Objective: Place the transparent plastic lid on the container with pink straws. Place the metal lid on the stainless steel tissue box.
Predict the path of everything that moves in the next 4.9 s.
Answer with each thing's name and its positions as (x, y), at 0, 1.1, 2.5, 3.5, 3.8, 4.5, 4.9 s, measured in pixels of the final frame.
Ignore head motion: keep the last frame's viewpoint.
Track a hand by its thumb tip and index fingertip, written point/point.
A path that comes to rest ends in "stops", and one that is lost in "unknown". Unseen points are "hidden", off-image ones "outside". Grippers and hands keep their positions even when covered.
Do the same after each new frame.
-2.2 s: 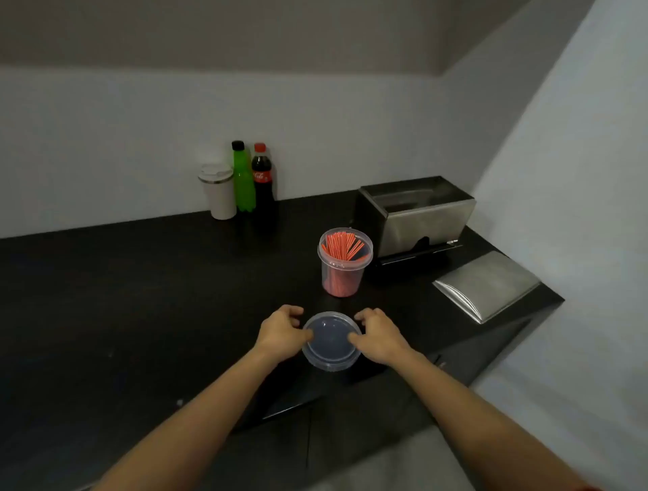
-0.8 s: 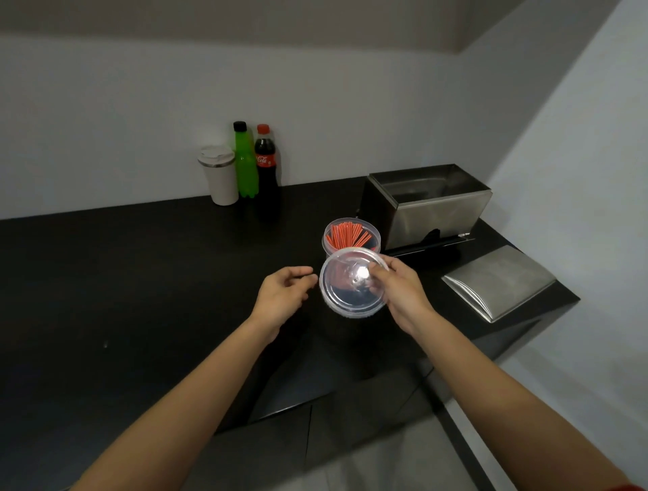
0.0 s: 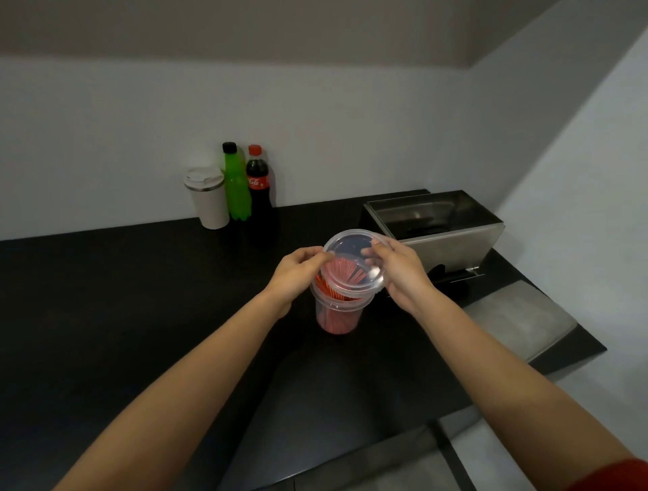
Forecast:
transparent round plastic lid: (356, 261) (342, 275) (338, 276) (337, 275) (336, 275) (375, 277) (375, 277)
left hand: (333, 251)/(324, 245) (326, 250)/(313, 250) (324, 259)/(322, 245) (316, 259)/(321, 258) (318, 258)/(319, 254) (406, 248)/(399, 231) (493, 299)/(478, 267)
right hand: (373, 241)/(369, 234) (358, 256)/(354, 249) (360, 253)/(354, 252) (364, 254)/(356, 261) (363, 254)/(356, 260) (441, 269)/(434, 272) (503, 288)/(499, 284)

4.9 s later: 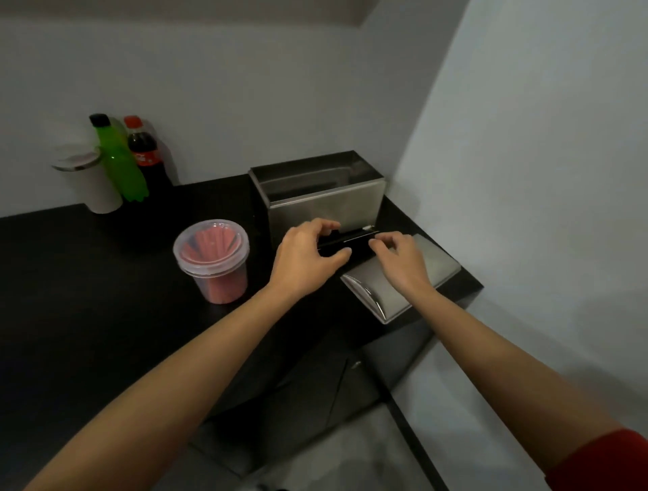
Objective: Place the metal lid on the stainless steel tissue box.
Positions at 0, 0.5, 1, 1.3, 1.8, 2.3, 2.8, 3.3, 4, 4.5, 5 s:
curved metal lid: (397, 282) (397, 282) (402, 275) (396, 273) (401, 275) (398, 275) (400, 274) (402, 265) (374, 217) (331, 159) (316, 157)
left hand: (348, 247)/(338, 219) (379, 278)/(364, 251) (383, 287)/(361, 258) (375, 281)/(353, 255) (374, 283)/(351, 255) (369, 281)/(346, 254) (369, 279)/(345, 254) (358, 257)/(329, 249) (320, 213)/(291, 209) (270, 152)/(247, 147) (266, 152)/(261, 156)
right hand: (371, 238)/(373, 235) (405, 250)/(415, 241) (426, 254)/(438, 249) (418, 250)/(440, 248) (423, 236)/(438, 249) (417, 240)/(433, 251) (420, 251)/(420, 258) (434, 245)/(429, 246) (404, 200)/(411, 189) (364, 155)/(371, 136) (347, 149)/(355, 137)

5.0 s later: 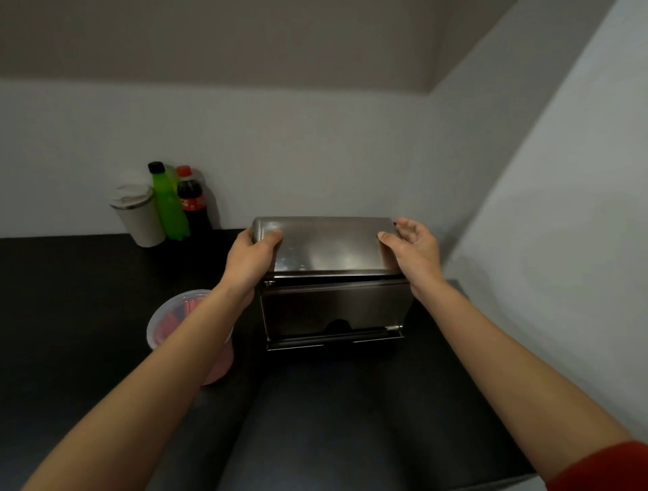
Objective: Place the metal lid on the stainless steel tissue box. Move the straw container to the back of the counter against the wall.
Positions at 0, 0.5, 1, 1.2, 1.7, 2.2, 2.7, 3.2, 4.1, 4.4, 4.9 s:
transparent round plastic lid: (180, 317) (180, 317) (180, 317) (180, 317) (180, 317) (180, 317) (180, 317) (180, 317) (202, 318) (204, 313) (206, 287)
clear container of pink straws: (198, 343) (198, 343) (198, 343) (198, 343) (198, 343) (198, 343) (198, 343) (198, 343) (195, 346) (198, 338) (201, 309)
curved metal lid: (327, 246) (333, 255) (333, 257) (332, 257) (331, 258) (331, 258) stops
left hand: (276, 230)/(274, 229) (285, 245)/(279, 248) (288, 244)/(269, 245) (288, 246)/(268, 246) (289, 248)/(268, 247) (290, 248)/(271, 245) (278, 266)/(253, 240) (237, 292)/(219, 260) (181, 378)/(163, 303) (188, 365)/(180, 308) (193, 330)/(185, 283)
right hand: (377, 235)/(392, 221) (378, 237)/(391, 227) (380, 241)/(392, 232) (380, 243)/(392, 234) (380, 245)/(392, 234) (381, 244)/(393, 234) (351, 260)/(363, 237) (277, 290)/(281, 262) (181, 370)/(236, 313) (183, 361)/(229, 311) (189, 328)/(230, 285)

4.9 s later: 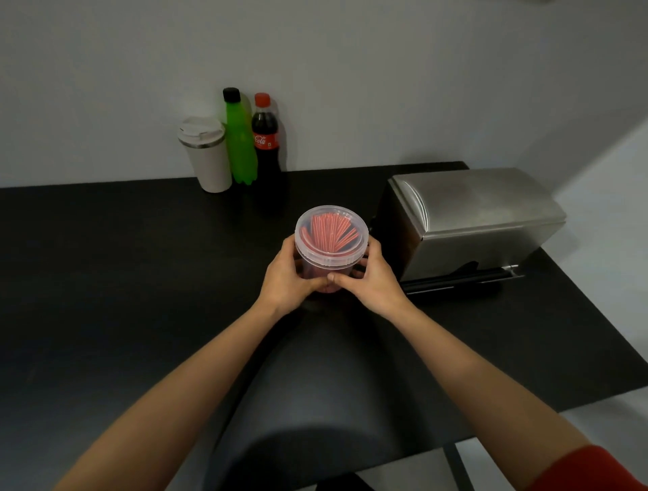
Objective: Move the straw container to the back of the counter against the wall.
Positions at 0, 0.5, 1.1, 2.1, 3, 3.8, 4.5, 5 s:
transparent round plastic lid: (331, 234) (320, 205) (316, 170) (318, 144) stops
clear container of pink straws: (329, 257) (320, 223) (314, 187) (316, 159) stops
left hand: (332, 278)/(307, 231) (323, 245)/(296, 210) (314, 206)/(294, 183) (312, 179)/(297, 159) (312, 179)/(298, 162) (311, 187)/(294, 168) (340, 183)/(330, 165) (404, 249)/(377, 198)
right hand: (327, 276)/(354, 231) (317, 242)/(337, 208) (307, 202)/(325, 181) (310, 175)/(329, 162) (308, 173)/(328, 159) (314, 175)/(340, 167) (337, 152)/(356, 135) (426, 193)/(441, 167)

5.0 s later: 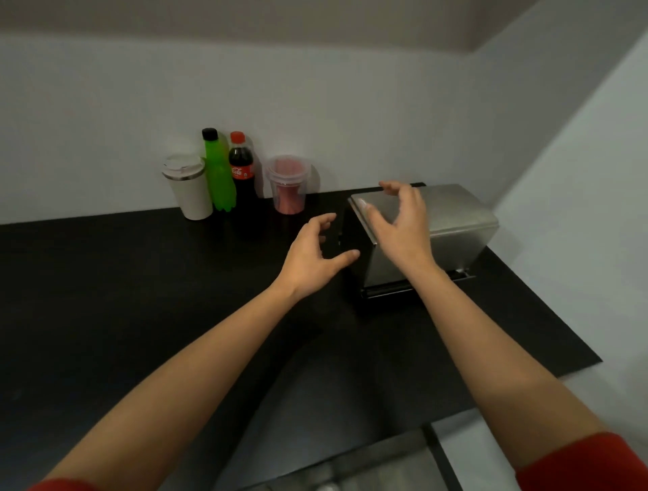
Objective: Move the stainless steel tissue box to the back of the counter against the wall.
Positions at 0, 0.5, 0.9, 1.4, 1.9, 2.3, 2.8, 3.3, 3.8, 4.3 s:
curved metal lid: (435, 210) (435, 210) (435, 210) (416, 210) (411, 205) (398, 194) (384, 180) (374, 168) (367, 159) (364, 155)
stainless steel tissue box: (425, 248) (425, 248) (425, 248) (415, 247) (411, 243) (398, 229) (384, 214) (375, 200) (368, 190) (365, 186)
left hand: (356, 252)/(332, 211) (394, 297)/(354, 241) (399, 302)/(357, 259) (381, 295)/(353, 266) (378, 288)/(349, 260) (367, 271)/(339, 243) (353, 250)/(328, 225) (344, 234)/(321, 210) (340, 221)/(319, 191) (339, 216)/(318, 187)
right hand: (368, 204)/(380, 182) (465, 256)/(493, 236) (472, 276)/(499, 252) (457, 279)/(467, 250) (449, 271)/(455, 249) (434, 258)/(440, 237) (419, 240)/(427, 222) (406, 224)/(415, 208) (397, 214)/(409, 196) (394, 209)/(405, 192)

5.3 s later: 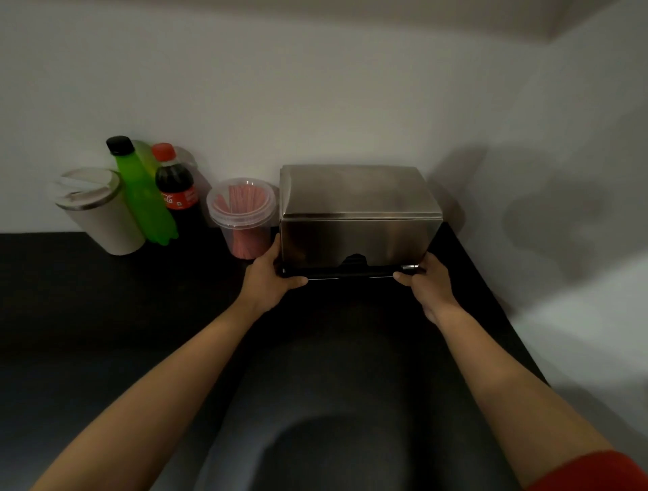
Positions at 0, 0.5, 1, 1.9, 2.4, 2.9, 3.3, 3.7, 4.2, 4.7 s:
left hand: (305, 281)/(286, 233) (306, 284)/(287, 233) (307, 280)/(290, 231) (305, 281)/(284, 232) (307, 280)/(285, 228) (307, 278)/(290, 233) (306, 280)/(289, 240) (300, 279)/(279, 243) (284, 281)/(262, 252) (235, 250)/(219, 234)
right hand: (393, 274)/(404, 251) (396, 276)/(407, 252) (398, 275)/(411, 252) (395, 275)/(406, 251) (396, 274)/(411, 251) (397, 274)/(415, 255) (397, 274)/(421, 258) (399, 277)/(432, 260) (398, 288)/(420, 273) (297, 279)/(306, 265)

